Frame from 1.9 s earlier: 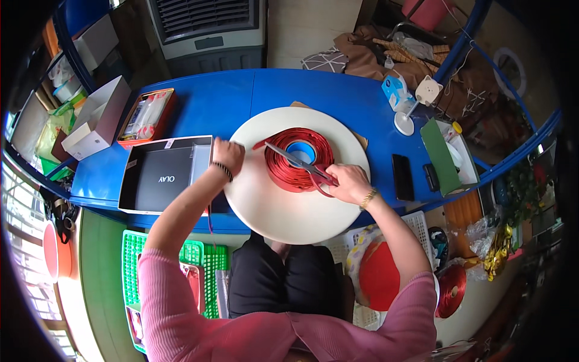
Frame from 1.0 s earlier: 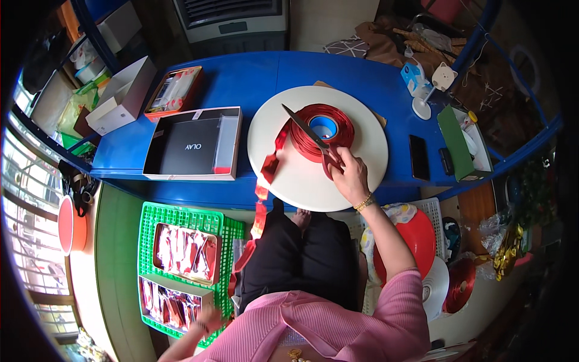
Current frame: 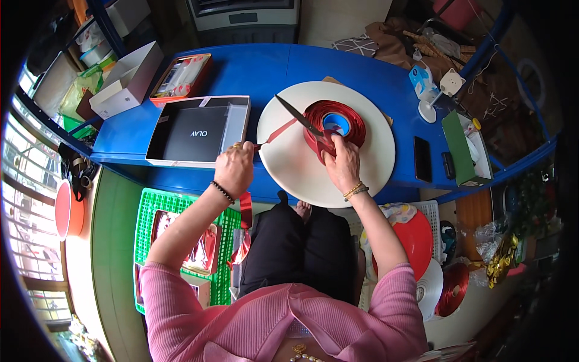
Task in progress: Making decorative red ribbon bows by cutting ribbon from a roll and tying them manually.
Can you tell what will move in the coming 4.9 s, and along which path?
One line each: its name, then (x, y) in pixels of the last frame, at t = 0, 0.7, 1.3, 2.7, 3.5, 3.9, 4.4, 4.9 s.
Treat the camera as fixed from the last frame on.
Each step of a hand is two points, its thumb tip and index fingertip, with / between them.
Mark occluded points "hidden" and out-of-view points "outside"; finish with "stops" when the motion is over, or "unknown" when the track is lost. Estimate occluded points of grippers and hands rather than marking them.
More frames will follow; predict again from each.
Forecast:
red-handled scissors: (315, 132) (318, 133) (322, 132) (312, 183) (341, 124) stops
red ribbon strip: (245, 206) (258, 211) (263, 204) (258, 195) (242, 185) (242, 191) (259, 201) (210, 156)
left hand: (244, 159)/(245, 153) (270, 199)/(256, 183) (264, 200)/(266, 202) (257, 190)/(260, 192) (234, 177)/(241, 174) (238, 179)/(246, 180) (274, 223)/(281, 211) (196, 129)/(220, 153)
right hand: (324, 151)/(332, 139) (332, 148)/(338, 136) (341, 148)/(344, 135) (320, 201)/(325, 198) (248, 214)/(252, 194) (249, 216)/(252, 214) (261, 199)/(264, 193) (228, 228)/(239, 201)

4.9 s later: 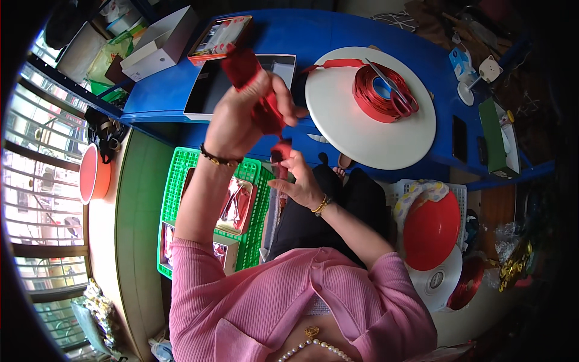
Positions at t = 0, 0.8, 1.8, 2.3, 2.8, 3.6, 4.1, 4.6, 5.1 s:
red ribbon strip: (262, 104) (296, 138) (281, 130) (272, 123) (241, 111) (247, 129) (279, 127) (300, 145) (316, 182)
left hand: (258, 69)/(282, 94) (312, 153)/(311, 148) (264, 122)/(286, 116) (279, 117)/(296, 127) (224, 95)/(253, 103) (219, 89)/(232, 97) (290, 128)/(298, 133) (295, 147)/(315, 145) (324, 185)/(327, 197)
right hand: (270, 183)/(282, 156) (302, 137)/(300, 129) (299, 143)/(293, 133) (294, 169)/(293, 131) (300, 170)/(296, 159) (304, 184)/(294, 176) (303, 152)/(299, 119) (352, 128)/(320, 142) (334, 187)/(331, 167)

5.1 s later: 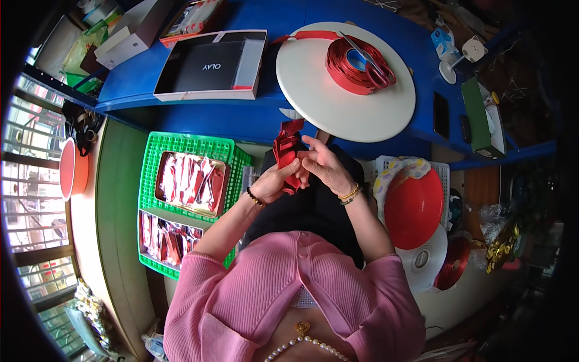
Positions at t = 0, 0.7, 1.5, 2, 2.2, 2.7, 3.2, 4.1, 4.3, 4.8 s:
red ribbon strip: (288, 156) (299, 195) (293, 198) (293, 182) (292, 181) (290, 178) (287, 182) (287, 189) stops
left hand: (295, 159)/(300, 172) (304, 190)/(310, 191) (303, 193)/(308, 193) (299, 181)/(304, 181) (300, 182)/(305, 183) (298, 173)/(303, 169) (297, 180)/(302, 174) (298, 187)/(304, 185) (295, 181)/(301, 178) (297, 182)/(302, 180)
right hand: (305, 160)/(303, 141) (299, 181)/(310, 156) (297, 187)/(291, 176) (300, 171)/(301, 160) (300, 169)/(303, 164) (304, 172)/(306, 172) (303, 178)/(306, 178) (301, 167)/(305, 163) (299, 168)/(303, 155) (297, 163)/(298, 162)

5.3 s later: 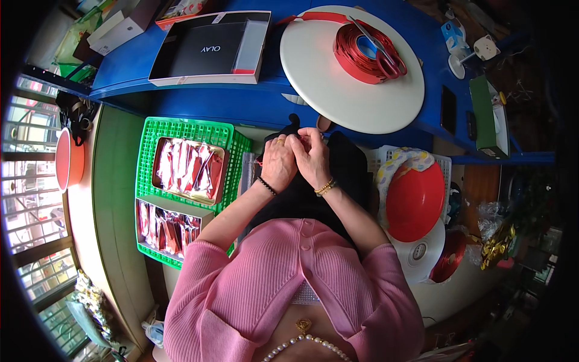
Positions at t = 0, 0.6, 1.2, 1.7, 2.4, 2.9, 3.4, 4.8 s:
red ribbon strip: (297, 145) (294, 179) (299, 182) (295, 192) (296, 191) (293, 194) (290, 182) (300, 196)
left hand: (295, 151)/(295, 139) (297, 174)/(309, 167) (305, 173)/(312, 171) (305, 185)/(311, 182) (302, 186)/(308, 186) (302, 188)/(308, 183) (296, 176)/(303, 168) (308, 181)/(314, 182)
right hand: (293, 139)/(301, 134) (300, 161)/(302, 156) (304, 165)/(303, 160) (305, 173)/(297, 163) (303, 178)/(294, 169) (301, 180)/(293, 167) (302, 168)/(303, 147) (300, 170)/(301, 168)

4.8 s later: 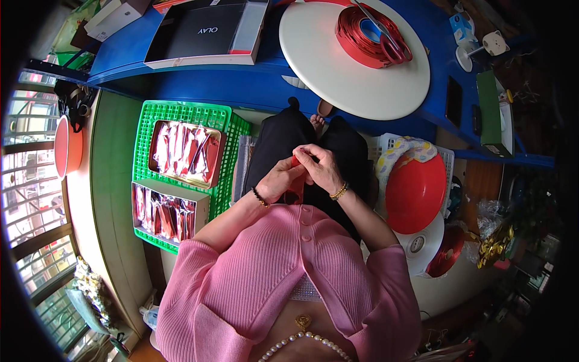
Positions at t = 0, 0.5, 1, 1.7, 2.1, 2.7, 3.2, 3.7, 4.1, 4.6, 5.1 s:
red ribbon strip: (297, 181) (299, 179) (289, 164) (294, 178) (287, 158) (279, 136) (282, 135) (284, 141) (281, 130) (292, 101) (302, 114)
left hand: (305, 166)/(312, 167) (305, 168)/(311, 173) (296, 153)/(302, 153) (300, 164)/(307, 167) (287, 141)/(297, 143) (274, 117)/(285, 119) (279, 120)/(290, 120) (273, 108)/(282, 108) (266, 103)/(273, 102) (240, 50)/(233, 41) (234, 44)/(231, 46)
right hand: (297, 154)/(298, 152) (303, 155)/(304, 148) (301, 150)/(303, 130) (302, 156)/(302, 156) (297, 158)/(298, 146) (291, 151)/(287, 151) (289, 144)/(286, 147) (288, 143)/(298, 139) (278, 141)/(289, 138) (299, 117)/(303, 118) (309, 131)/(315, 131)

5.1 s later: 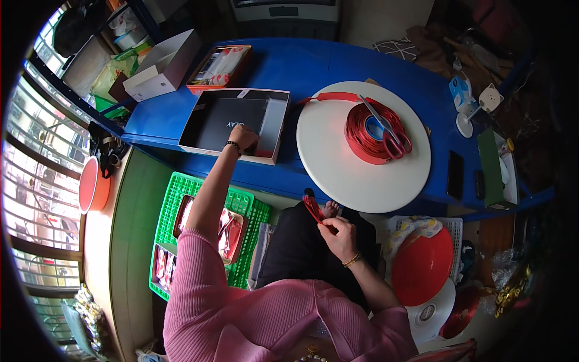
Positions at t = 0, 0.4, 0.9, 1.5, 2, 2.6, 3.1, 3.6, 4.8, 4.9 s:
red ribbon strip: (315, 210) (317, 215) (320, 221) (321, 217) (318, 222) (314, 221) (313, 215) (302, 226) (295, 222) (295, 222)
small clear plastic bag: hidden hidden (258, 119) (285, 182) (287, 187) (284, 191) (298, 196) (292, 209) (294, 220) (294, 221)
left hand: (258, 137)/(255, 138) (260, 137)/(253, 137) (251, 134)/(253, 133) (274, 182)/(276, 184) (282, 193)/(283, 196) (291, 198)/(290, 202) (309, 215)/(310, 213) (293, 197)/(300, 198) (301, 219)/(314, 223) (301, 221)/(313, 226)
right hand: (321, 224)/(325, 224) (323, 230)/(327, 229) (326, 236)/(330, 236) (328, 232)/(333, 231) (326, 235)/(331, 235) (323, 235)/(326, 235) (321, 230)/(323, 233) (309, 249)/(311, 230) (308, 242)/(307, 237) (308, 243)/(307, 238)

